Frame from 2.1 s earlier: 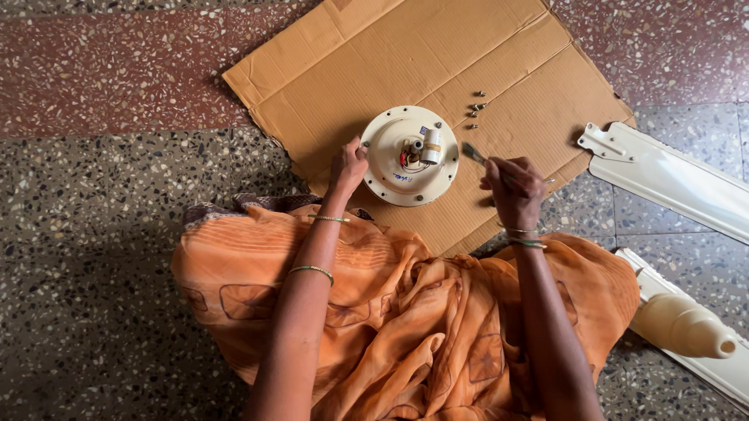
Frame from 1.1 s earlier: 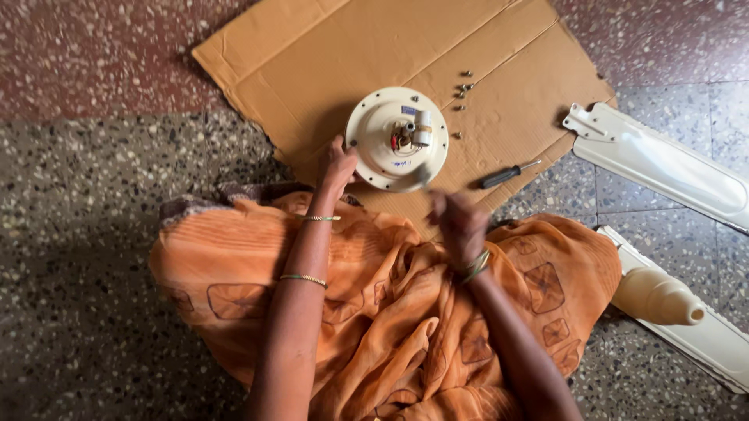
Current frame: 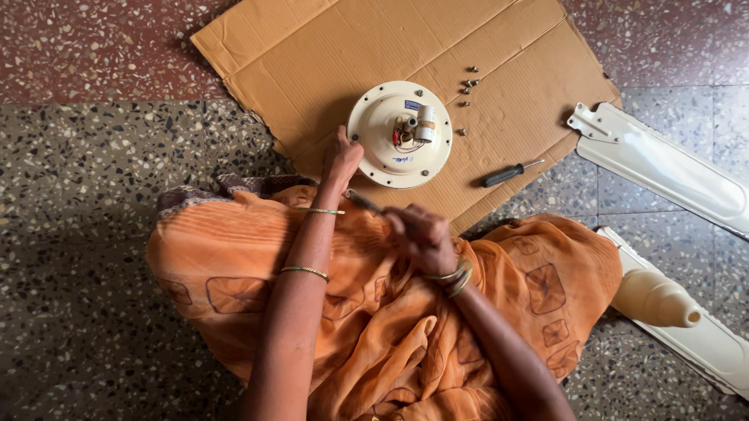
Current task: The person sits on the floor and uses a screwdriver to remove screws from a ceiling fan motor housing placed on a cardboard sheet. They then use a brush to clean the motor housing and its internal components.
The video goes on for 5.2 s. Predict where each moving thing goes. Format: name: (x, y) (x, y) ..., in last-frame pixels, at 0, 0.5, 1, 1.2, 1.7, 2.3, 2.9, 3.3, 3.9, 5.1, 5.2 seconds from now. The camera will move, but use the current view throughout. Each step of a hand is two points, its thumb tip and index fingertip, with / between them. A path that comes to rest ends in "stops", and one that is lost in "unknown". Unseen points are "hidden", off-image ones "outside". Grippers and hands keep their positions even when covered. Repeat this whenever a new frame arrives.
small red-handled paintbrush: (386, 215) (413, 224) (429, 219) (437, 202) (427, 209) (447, 201) (487, 188) (438, 214) (469, 192) (520, 175) (475, 172)
left hand: (354, 143)/(348, 130) (357, 146)/(346, 126) (358, 143)/(349, 128) (356, 142)/(342, 123) (360, 143)/(344, 124) (363, 148)/(347, 130) (346, 137)/(343, 136) (361, 156)/(348, 142) (369, 170)/(348, 149) (360, 139)/(357, 142) (360, 139)/(357, 141)
right hand: (395, 223)/(392, 214) (414, 214)/(404, 215) (435, 210)/(419, 212) (448, 201)/(434, 201) (425, 215)/(429, 209) (457, 203)/(454, 209) (472, 188)/(469, 179) (453, 212)/(437, 208) (482, 184)/(471, 187) (507, 172)/(504, 160) (488, 181)/(476, 159)

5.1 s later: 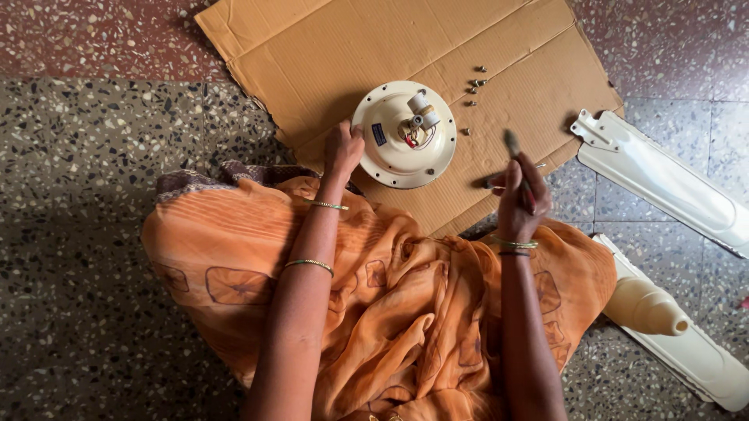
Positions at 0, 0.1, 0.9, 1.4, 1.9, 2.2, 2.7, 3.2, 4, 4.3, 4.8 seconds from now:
small red-handled paintbrush: (522, 171) (479, 165) (414, 206) (389, 220) (443, 215) (499, 180) (520, 174) (503, 186) (443, 210) (467, 183) (427, 207)
left hand: (359, 123)/(356, 126) (359, 123)/(355, 126) (358, 124)/(354, 124) (357, 120)/(353, 124) (371, 143)/(369, 146) (353, 127)/(357, 125) (357, 126)/(356, 138) (356, 121)/(359, 131) (364, 124)/(362, 134) (360, 146)/(350, 141) (356, 131)/(356, 134)
right hand: (510, 167)/(507, 154) (491, 175)/(480, 151) (417, 213)/(411, 195) (399, 226)/(396, 207) (435, 217)/(437, 200) (489, 177)/(485, 165) (517, 174)/(514, 157) (502, 181)/(494, 170) (436, 213)/(431, 197) (484, 182)/(468, 180) (427, 202)/(418, 191)

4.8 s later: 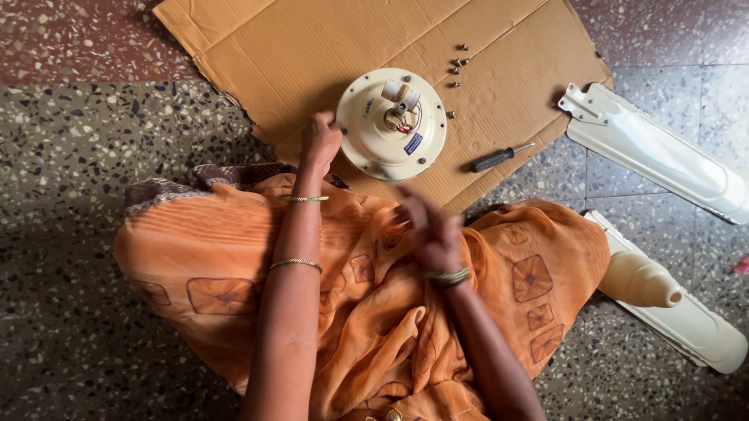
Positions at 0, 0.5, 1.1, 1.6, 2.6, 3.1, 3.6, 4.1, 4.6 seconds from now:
small red-handled paintbrush: (414, 205) (400, 210) (424, 185) (377, 209) (414, 207) (367, 137) (392, 170) (370, 92) (372, 76)
left hand: (339, 125)/(339, 128) (344, 120)/(348, 120) (346, 121)/(347, 123) (342, 109)/(349, 124) (334, 97)/(334, 128) (322, 97)/(337, 106) (325, 95)/(340, 119) (318, 96)/(355, 112) (322, 94)/(348, 114)
right hand: (413, 199)/(404, 188) (406, 218)/(400, 206) (428, 196)/(422, 181) (388, 218)/(381, 197) (416, 201)/(406, 186) (356, 141)/(355, 126) (367, 159)/(377, 155) (348, 92)/(361, 97) (342, 75)/(365, 77)

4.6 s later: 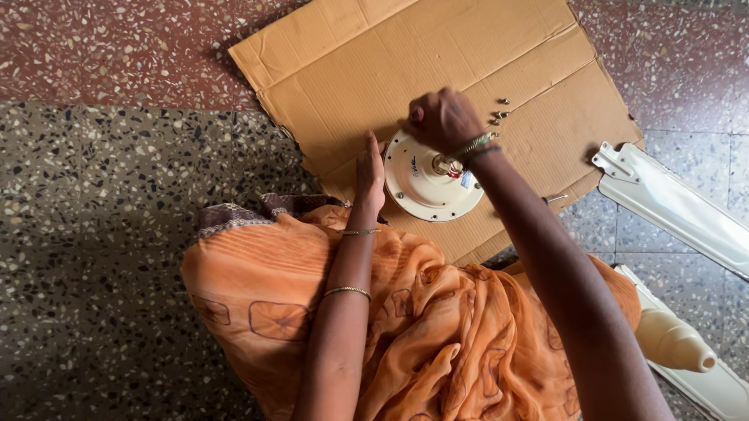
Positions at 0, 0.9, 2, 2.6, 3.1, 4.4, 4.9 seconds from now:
small red-handled paintbrush: (425, 122) (533, 171) (511, 136) (492, 234) (445, 258) (540, 250) (477, 240)
left hand: (367, 131)/(387, 151) (368, 132)/(390, 142) (385, 137)/(400, 140) (389, 148)/(399, 155) (386, 145)/(399, 148) (396, 167)/(385, 157) (390, 159)/(390, 157)
right hand: (397, 119)/(417, 122) (509, 172)/(509, 170) (510, 122)/(514, 130) (498, 233)/(493, 225) (448, 255)/(440, 248) (534, 248)/(539, 245) (482, 246)/(481, 241)

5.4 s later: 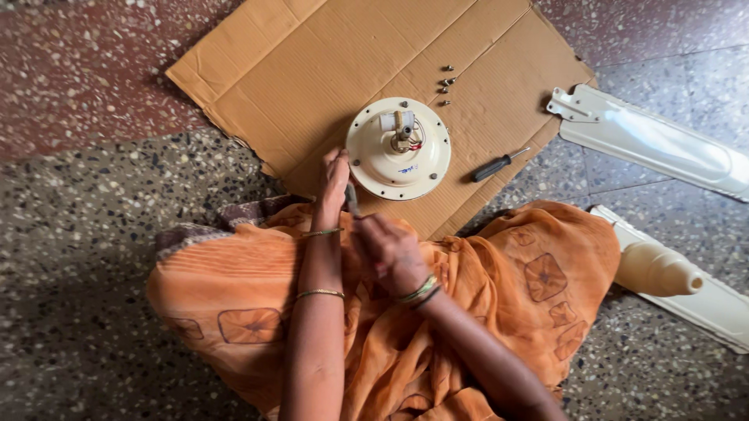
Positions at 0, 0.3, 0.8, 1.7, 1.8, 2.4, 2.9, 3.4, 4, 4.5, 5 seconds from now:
round cream fan motor housing: (398, 149) (388, 149) (391, 154) (389, 151) (388, 150) (385, 150) (387, 151) (387, 155) (388, 154) (382, 153) (378, 148)
small red-handled paintbrush: (359, 222) (492, 185) (439, 185) (420, 217) (383, 238) (397, 232) (442, 203) (471, 199) (505, 177) (486, 167) (473, 169)
left hand: (344, 150)/(355, 153) (341, 146)/(349, 150) (339, 144)/(349, 155) (338, 141)/(350, 147) (337, 142)/(347, 148) (335, 144)/(340, 144) (339, 143)/(348, 145) (338, 147)/(339, 146) (350, 167)/(337, 177) (358, 183)/(333, 180) (363, 192)/(350, 185)
right hand: (367, 236)/(366, 226) (484, 189)/(486, 186) (447, 192)/(442, 186) (427, 230)/(417, 223) (393, 250)/(389, 241) (400, 252)/(398, 239) (453, 211)/(447, 208) (465, 203)/(466, 198) (496, 175)/(496, 170) (486, 166)/(485, 160) (478, 169)/(476, 165)

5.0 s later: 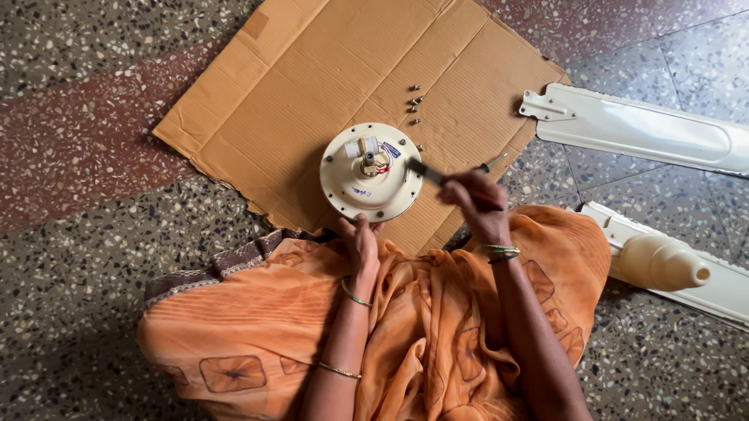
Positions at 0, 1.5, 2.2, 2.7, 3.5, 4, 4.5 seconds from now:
small red-handled paintbrush: (451, 184) (448, 183) (450, 179) (445, 183) (451, 172) (415, 197) (388, 223)
left hand: (362, 217)/(351, 211) (321, 189)/(317, 176) (320, 188)/(318, 171) stops
right hand: (455, 183)/(453, 179) (448, 183)/(447, 180) (446, 180)/(445, 176) (445, 187)/(442, 181) (452, 174)/(450, 168) (416, 201)/(413, 194) (395, 226)/(390, 218)

